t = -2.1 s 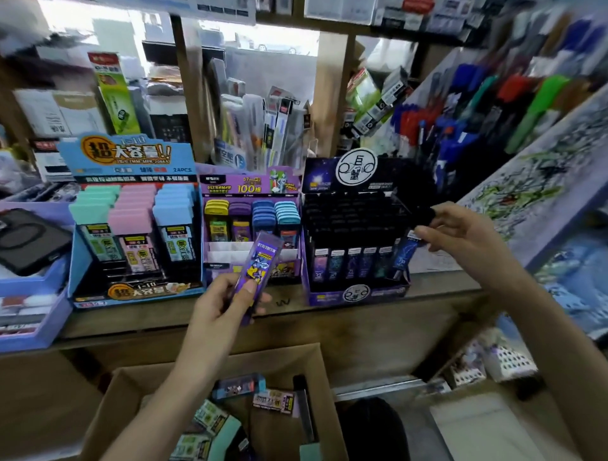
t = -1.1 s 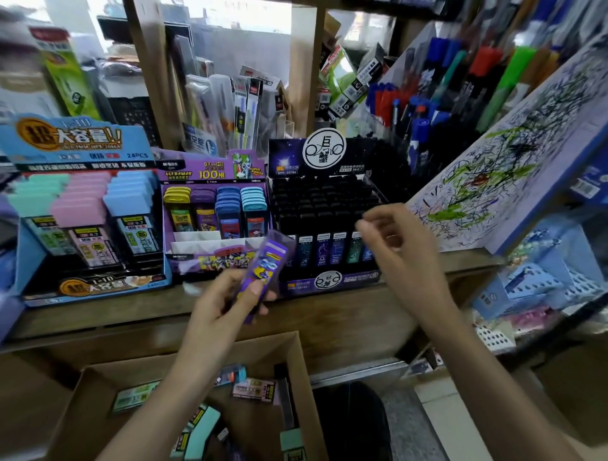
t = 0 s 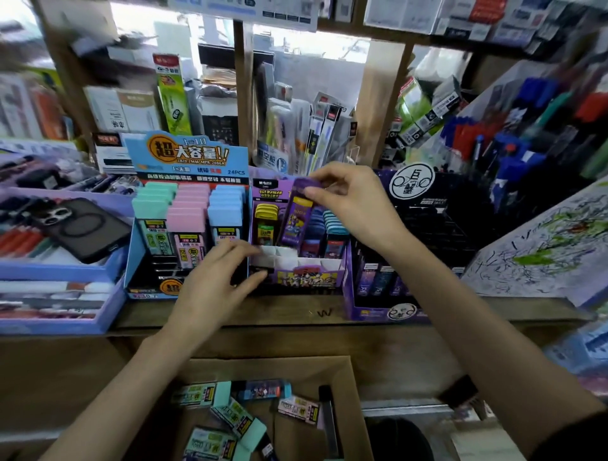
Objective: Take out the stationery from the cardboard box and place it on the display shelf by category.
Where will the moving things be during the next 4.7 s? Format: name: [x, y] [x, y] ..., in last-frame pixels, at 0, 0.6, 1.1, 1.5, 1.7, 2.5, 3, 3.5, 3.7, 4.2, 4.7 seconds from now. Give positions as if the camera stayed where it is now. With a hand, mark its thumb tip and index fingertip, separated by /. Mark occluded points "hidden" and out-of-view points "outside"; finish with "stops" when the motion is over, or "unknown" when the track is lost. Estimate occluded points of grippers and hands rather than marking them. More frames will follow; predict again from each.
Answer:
purple cartoon lead case: [297, 218] [288, 237] stops
slim purple lead case with black cap: [268, 451] [268, 451] [268, 451] [268, 451] outside [291, 443] outside [280, 438] [281, 426] [317, 404] [408, 301]
wide lead case with mint-green cap: [218, 446] [218, 446] [218, 446] [218, 446] [218, 446] [232, 460] [185, 451] [209, 451] [229, 431] [245, 387] [270, 326]
wide lead case with pink cap: hidden hidden outside outside outside outside outside [257, 444] [258, 432] [283, 395] [321, 331]
left hand: [263, 271]/[259, 250] [261, 290]/[263, 262] [229, 358]/[236, 338] outside/[213, 448] outside/[212, 459] outside/[229, 432] [200, 449]/[191, 434] [221, 436]/[221, 426] [250, 431]/[246, 413] [270, 396]/[263, 372] [305, 336]/[293, 310]
right hand: [303, 191]/[303, 184] [288, 217]/[294, 209] [286, 276]/[284, 266] [285, 446]/[283, 449] outside/[271, 451] outside/[297, 448] outside outside/[262, 456] outside/[255, 440] [316, 386]/[302, 382] [410, 286]/[420, 289]

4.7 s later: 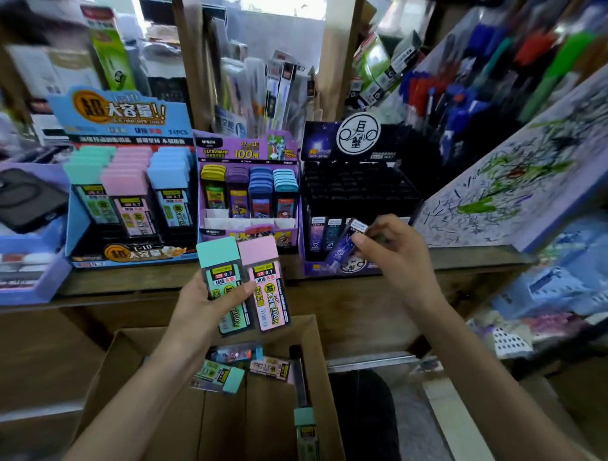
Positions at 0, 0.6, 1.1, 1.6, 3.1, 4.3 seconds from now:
slim purple lead case with black cap: [344, 246] [322, 241] hidden hidden hidden hidden
wide lead case with mint-green cap: [225, 286] [219, 283] [212, 282] [126, 293] [40, 228] [102, 199]
wide lead case with pink cap: [266, 283] [259, 280] [253, 278] [186, 228] [125, 216] [125, 216]
left hand: [252, 289]/[243, 268] [245, 284]/[236, 261] [236, 284]/[228, 258] [130, 279]/[137, 262] [28, 216]/[37, 206] [79, 273]/[59, 253]
right hand: [351, 235]/[359, 236] [323, 234]/[324, 227] [298, 240]/[298, 242] [195, 200]/[194, 186] outside/[8, 177] [69, 169]/[70, 156]

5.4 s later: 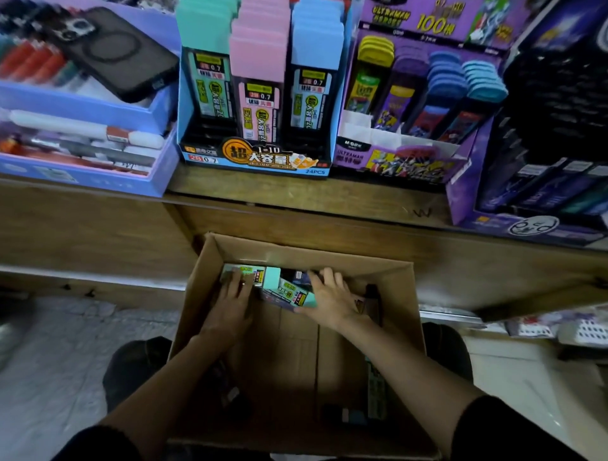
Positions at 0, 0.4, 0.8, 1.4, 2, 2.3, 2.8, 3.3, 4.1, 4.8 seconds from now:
wide lead case with mint-green cap: [250, 276] [260, 297] [268, 313] [272, 331] [268, 325] [290, 300] [316, 267] [345, 256] [366, 227] outside
slim dark blue lead case with black cap: [298, 278] [298, 278] [298, 278] [310, 309] [322, 311] [352, 315] [585, 213] outside hidden hidden
left hand: [252, 309]/[248, 270] [261, 316]/[255, 291] [269, 321]/[258, 297] [274, 334]/[264, 325] [273, 322]/[266, 316] [292, 298]/[292, 289] [327, 268]/[328, 256] [363, 257]/[364, 242] [390, 241]/[387, 211] [185, 186]/[179, 148]
right hand: [294, 306]/[309, 268] [300, 326]/[314, 288] [306, 348]/[330, 308] [303, 320]/[310, 319] [309, 315]/[310, 309] [333, 288]/[325, 284] [491, 195]/[494, 193] [579, 172]/[589, 158] [502, 193]/[484, 172] outside

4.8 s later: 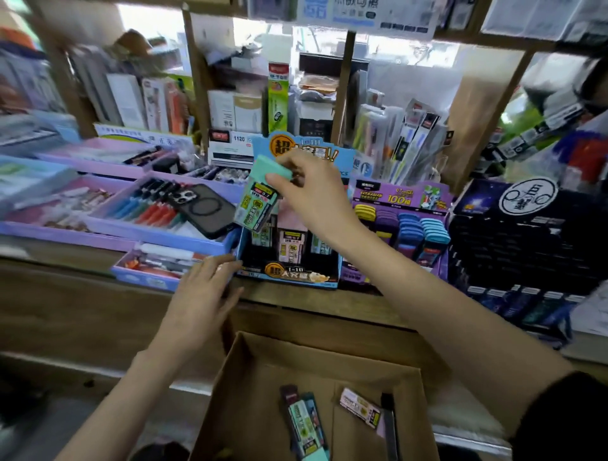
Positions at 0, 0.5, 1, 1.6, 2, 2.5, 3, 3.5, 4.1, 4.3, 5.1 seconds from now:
wide lead case with mint-green cap: [260, 194] [259, 225] stops
wide lead case with mint-green cap: [306, 432] [306, 432] [306, 432] [306, 432] [306, 432] [309, 434] [306, 441] [317, 435] [350, 424] [361, 417] [368, 392]
blue cartoon lead case with red label: [291, 399] [291, 399] [291, 399] [291, 399] [291, 399] [291, 399] [298, 399] [307, 394] [328, 419] [326, 406] [327, 408]
yellow-capped lead case: outside outside outside outside [267, 454] [283, 448] [280, 438] [277, 429] [287, 388] [282, 381] [298, 401]
slim purple lead case with black cap: outside outside outside outside [269, 460] [296, 458] [287, 442] [285, 432] [294, 402] [292, 397] [303, 431]
left hand: [237, 292]/[237, 267] [237, 291]/[240, 266] [225, 319]/[230, 302] [203, 446]/[206, 420] [204, 444]/[206, 419] [292, 452]/[281, 434] [292, 448]/[275, 437] [290, 425]/[283, 421] [311, 382]/[305, 375] [308, 377]/[302, 369] [324, 417]/[316, 387]
right hand: [269, 175]/[273, 170] [254, 209]/[257, 199] [265, 239]/[264, 228] outside outside [314, 431]/[325, 409] [301, 433]/[307, 432] [312, 428]/[312, 424] [341, 418]/[337, 409] [353, 411]/[352, 393] [362, 385]/[364, 374]

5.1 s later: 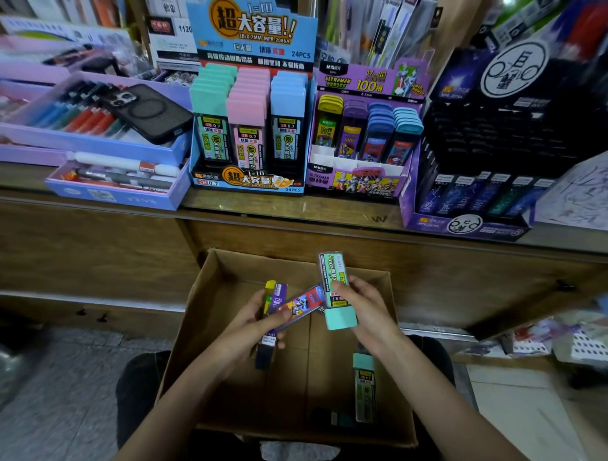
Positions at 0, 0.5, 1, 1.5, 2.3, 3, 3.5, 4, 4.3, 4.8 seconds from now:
wide lead case with mint-green cap: [336, 290] [339, 281] [335, 280] [355, 261] [215, 101] [205, 121] [206, 131] stops
teal cartoon lead case: hidden hidden [316, 282] [300, 258] [166, 204] [171, 202] [172, 200] [217, 188] [315, 153] [430, 123]
blue cartoon lead case with red label: [298, 307] [292, 303] [298, 275] [280, 264] [143, 216] [152, 214] [152, 212] [195, 202] [258, 204] [306, 194]
yellow-capped lead case: [269, 302] [277, 293] [286, 272] [268, 254] [118, 204] [125, 200] [127, 200] [174, 185] [236, 180] [289, 181]
slim purple lead case with black cap: [273, 324] [281, 328] [297, 316] [285, 308] [157, 263] [161, 257] [162, 257] [203, 250] [252, 250] [297, 248]
left hand: [291, 311]/[287, 290] [298, 295]/[295, 286] [320, 279]/[307, 263] [298, 262]/[290, 247] [153, 206]/[152, 196] [159, 203]/[156, 188] [161, 201]/[156, 184] [208, 190]/[207, 172] [261, 181]/[267, 174] [319, 185]/[316, 178]
right hand: [331, 285]/[334, 276] [334, 277]/[332, 266] [330, 274]/[325, 263] [353, 255]/[347, 232] [213, 91]/[221, 61] [201, 110]/[195, 71] [197, 108]/[183, 78] [220, 220]/[225, 203] [343, 160]/[338, 134] [438, 104]/[437, 85]

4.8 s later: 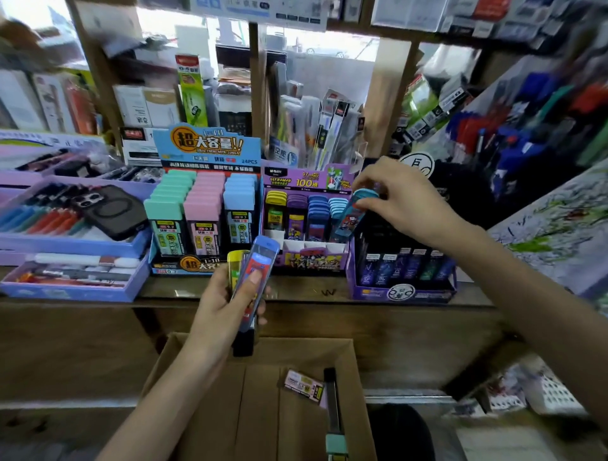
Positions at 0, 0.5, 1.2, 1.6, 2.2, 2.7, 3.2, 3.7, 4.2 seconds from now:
teal cartoon lead case: [351, 216] [340, 230] [342, 238] stops
blue cartoon lead case with red label: [254, 280] [267, 282] [293, 281] [324, 201] [312, 226] [315, 211] [315, 218] stops
yellow-capped lead case: [236, 272] [245, 274] [272, 274] [246, 272] [238, 273] [241, 273] [244, 272] [252, 271] [251, 270]
slim purple lead case with black cap: [244, 335] [251, 336] [273, 340] [254, 302] [247, 303] [250, 303] [252, 303] [261, 303] [260, 298]
left hand: [261, 275]/[261, 266] [269, 279]/[269, 268] [295, 278]/[293, 269] [262, 269]/[267, 270] [256, 273]/[260, 269] [260, 273]/[263, 271] [263, 271]/[266, 270] [271, 272]/[274, 267] [273, 271]/[276, 262]
right hand: [356, 201]/[353, 187] [333, 223]/[340, 202] [302, 260]/[304, 255] [335, 185]/[340, 176] [320, 219]/[324, 207] [326, 197]/[332, 185] [321, 216]/[328, 212] [341, 211]/[344, 205] [272, 246]/[277, 250]

